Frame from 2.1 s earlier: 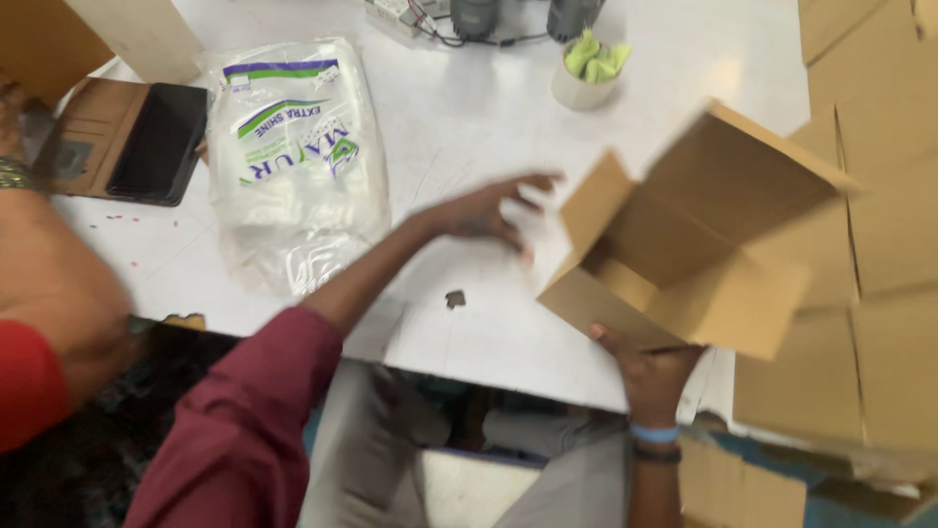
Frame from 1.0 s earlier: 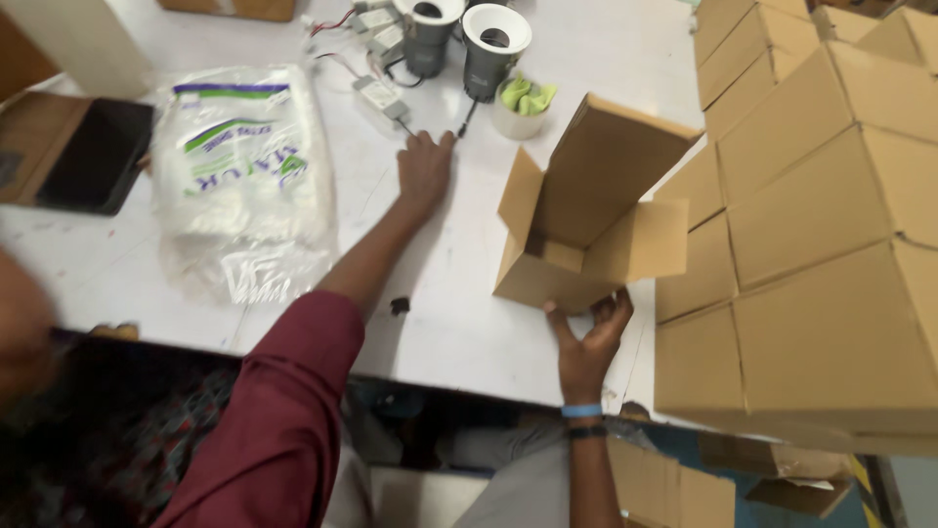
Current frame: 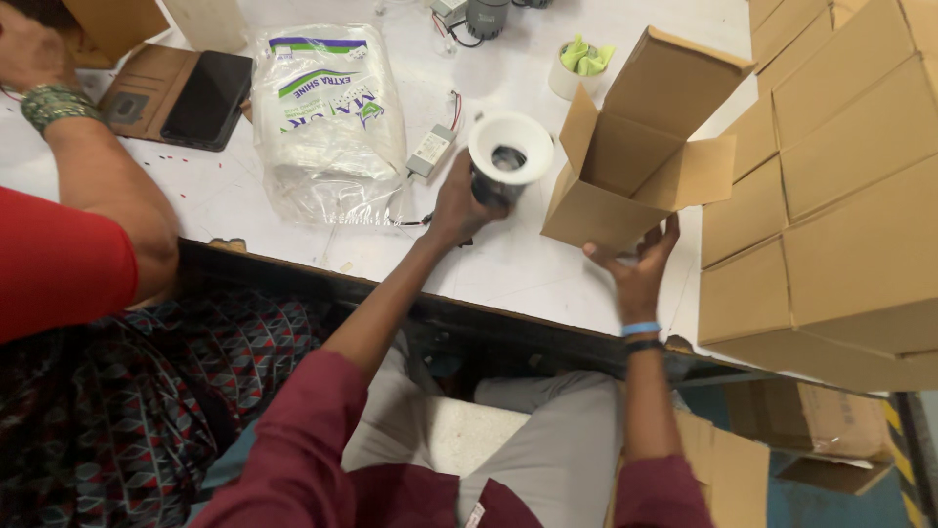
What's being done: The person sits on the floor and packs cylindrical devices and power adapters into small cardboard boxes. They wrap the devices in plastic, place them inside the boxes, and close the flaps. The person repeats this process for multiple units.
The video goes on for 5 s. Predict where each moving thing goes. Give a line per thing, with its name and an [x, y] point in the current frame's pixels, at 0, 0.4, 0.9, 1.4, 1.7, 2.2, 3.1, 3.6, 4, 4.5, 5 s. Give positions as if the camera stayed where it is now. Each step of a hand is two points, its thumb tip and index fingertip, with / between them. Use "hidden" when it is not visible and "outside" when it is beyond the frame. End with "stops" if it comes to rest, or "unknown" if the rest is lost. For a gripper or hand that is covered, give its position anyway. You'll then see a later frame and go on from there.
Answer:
small brown cardboard box: [623, 173] [606, 175] [603, 166] stops
cylindrical downlight with white rim: [507, 158] [511, 197] [512, 199] [524, 202] stops
clear plastic bag: hidden hidden hidden hidden [326, 177] [444, 327] [503, 382] [453, 388] [464, 421] [514, 367] [469, 438]
left hand: [508, 207]/[483, 147] [507, 252]/[495, 174] [510, 262]/[496, 190] [327, 205]/[325, 173] [322, 173]/[319, 134] [470, 418]/[474, 362] [441, 360]/[447, 366] [460, 399]/[458, 410] [461, 399]/[443, 415] [440, 374]/[422, 389] [434, 457]/[478, 401]
right hand: [589, 250]/[667, 203] [592, 243]/[626, 209] [627, 241]/[640, 225] [629, 237]/[637, 224] [623, 234]/[635, 218] [467, 364]/[480, 335] [569, 368]/[605, 355] [472, 404]/[478, 395] [498, 409]/[493, 414] [581, 367]/[608, 344] [514, 418]/[518, 411]

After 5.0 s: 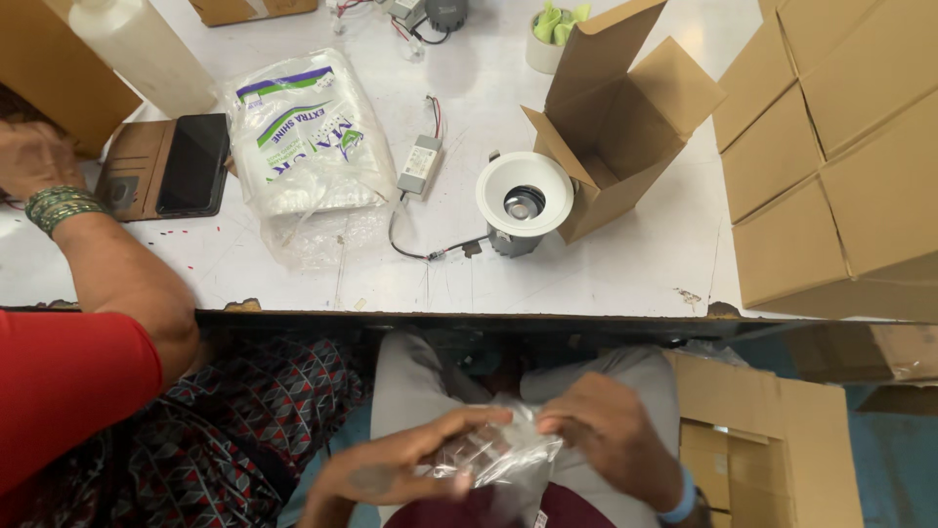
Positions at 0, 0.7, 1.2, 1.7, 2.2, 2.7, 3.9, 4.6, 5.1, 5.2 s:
small brown cardboard box: [608, 151] [608, 151] [608, 151] [608, 151] [608, 151] [608, 151] [608, 151] [565, 165] [512, 216] [512, 216]
cylindrical downlight with white rim: [522, 202] [522, 202] [522, 202] [505, 231] [496, 263] [448, 318] [729, 172] [574, 137] [516, 198] [516, 198]
small grey power adapter with wires: [419, 164] [419, 164] [419, 164] [419, 164] [419, 164] [419, 164] [460, 256] [489, 215] [422, 273] [428, 259]
clear plastic bag: [506, 458] [513, 407] [489, 240] [491, 233] [493, 263] [453, 285] [647, 163] [571, 85] [511, 172] [509, 185]
left hand: [473, 487]/[507, 417] [439, 321]/[453, 337] [482, 152]/[474, 157] [468, 207]/[465, 202] [460, 253]/[456, 237] [476, 284]/[488, 281] [505, 263]/[490, 252] [533, 141]/[488, 99] [437, 185]/[406, 144] [429, 181]/[409, 144]
right hand: [548, 427]/[551, 418] [610, 306]/[584, 320] [568, 211]/[574, 212] [556, 225]/[546, 229] [534, 220]/[546, 208] [515, 189]/[528, 195] [649, 219]/[722, 79] [545, 124]/[597, 83] [513, 176]/[528, 140] [510, 163]/[514, 146]

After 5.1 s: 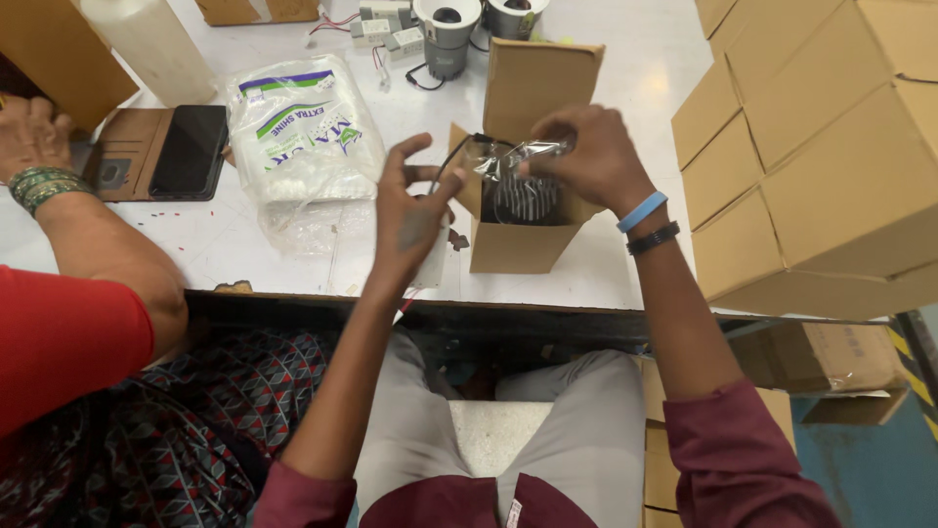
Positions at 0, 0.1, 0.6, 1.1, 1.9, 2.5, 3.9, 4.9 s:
small grey power adapter with wires: [431, 260] [439, 246] [539, 175] [593, 159] [561, 180] [568, 184] stops
left hand: [460, 171]/[430, 134] [456, 165]/[435, 133] [528, 111]/[521, 83] [512, 179]/[510, 97] [522, 203]/[506, 194] [496, 156]/[477, 134] [496, 155]/[501, 154] [530, 205]/[488, 130]
right hand: [524, 171]/[538, 140] [521, 159]/[525, 145] [525, 205]/[550, 157] [575, 177]/[596, 132] [554, 222]/[581, 188] [609, 268]/[587, 229] [490, 250]/[530, 242] [649, 144]/[653, 138]

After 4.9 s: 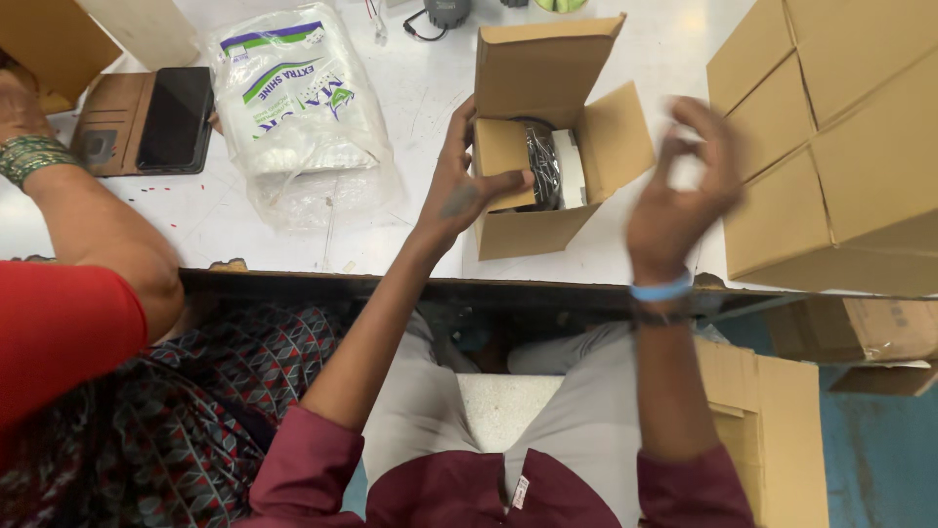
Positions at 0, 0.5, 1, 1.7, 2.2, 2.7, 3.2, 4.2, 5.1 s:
small brown cardboard box: [539, 179] [536, 174] [529, 171] [532, 169] [532, 172] [526, 183] [511, 180] [505, 181] [501, 179]
small white label sticker: hidden [489, 118] [490, 119] [495, 122] [495, 122] [476, 124] [472, 123] stops
left hand: [531, 180]/[484, 94] [524, 205]/[508, 155] [512, 212]/[512, 194] [528, 223]/[510, 197] [525, 212]/[501, 173] [511, 193]/[441, 119] stops
right hand: [665, 111]/[670, 104] [588, 184]/[592, 147] [580, 194]/[595, 171] [581, 211]/[619, 187] [588, 249]/[580, 202] [468, 129]/[467, 114] stops

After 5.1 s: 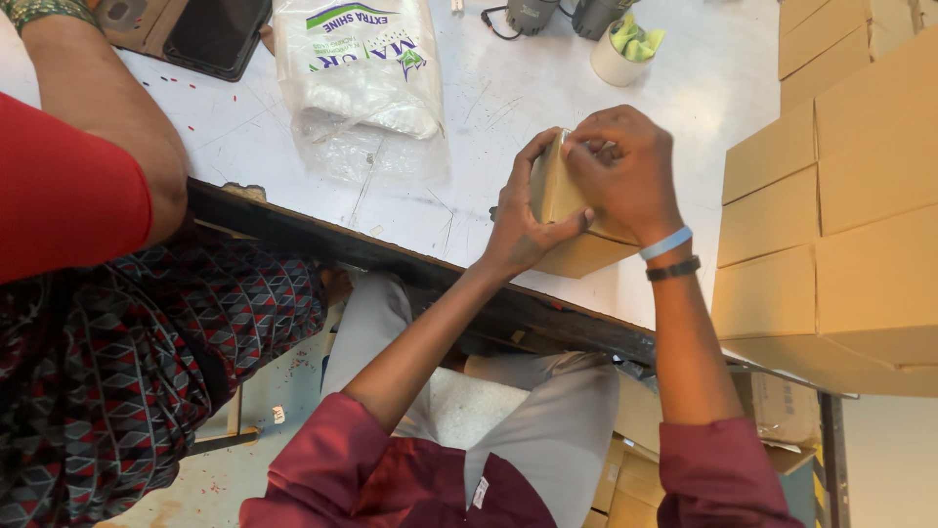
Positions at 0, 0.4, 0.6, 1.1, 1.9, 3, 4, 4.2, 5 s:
small brown cardboard box: [586, 202] [593, 204] [589, 203] [601, 206] [657, 135] [812, 91] hidden hidden hidden
small white label sticker: [572, 141] [576, 141] [603, 138] [776, 235] hidden hidden hidden hidden hidden
left hand: [589, 215]/[551, 131] [586, 219]/[551, 132] [588, 218]/[558, 134] [593, 230]/[583, 163] [670, 174]/[646, 92] [840, 82]/[841, 52] [689, 212]/[690, 173] [671, 265]/[672, 225] [504, 354]/[499, 344]
right hand: [571, 139]/[574, 135] [572, 139]/[586, 140] [619, 125]/[611, 141] [777, 231]/[785, 221] [514, 393]/[504, 365] [528, 363]/[522, 357] [537, 349]/[532, 346] [579, 359]/[578, 351] [689, 416]/[694, 416]

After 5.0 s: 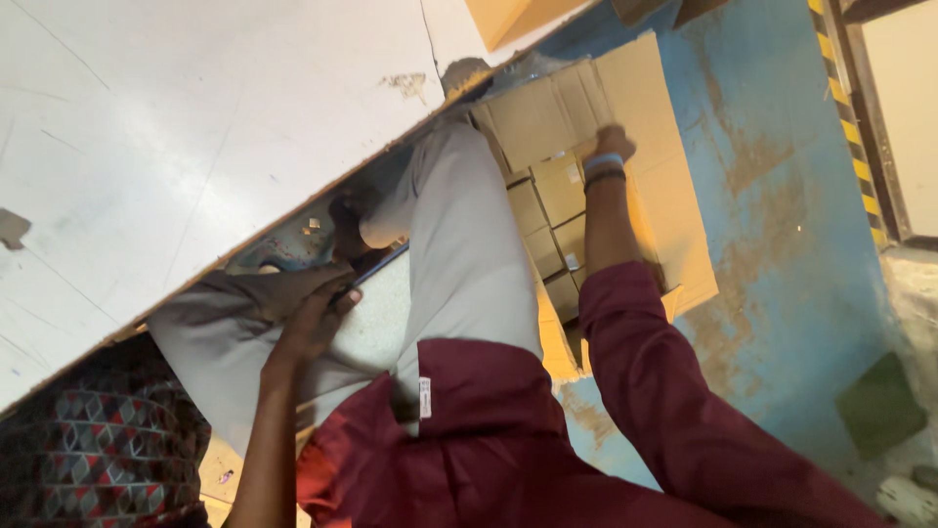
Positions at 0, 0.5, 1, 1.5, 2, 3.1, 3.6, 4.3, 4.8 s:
small brown cardboard box: hidden hidden [566, 226] [588, 228] [188, 290] [166, 336] [162, 246] [158, 167] [213, 286]
left hand: [357, 295]/[353, 279] [353, 300]/[346, 276] [348, 299]/[343, 273] [474, 376]/[420, 263] [78, 427]/[8, 361] [267, 386]/[18, 362] [121, 289]/[53, 273] [190, 244]/[71, 248] [289, 340]/[58, 316]
right hand: [599, 128]/[604, 123] [593, 123]/[621, 116] [530, 238]/[583, 187] [648, 252]/[618, 198] [249, 408]/[295, 246] [83, 276]/[16, 289] unknown

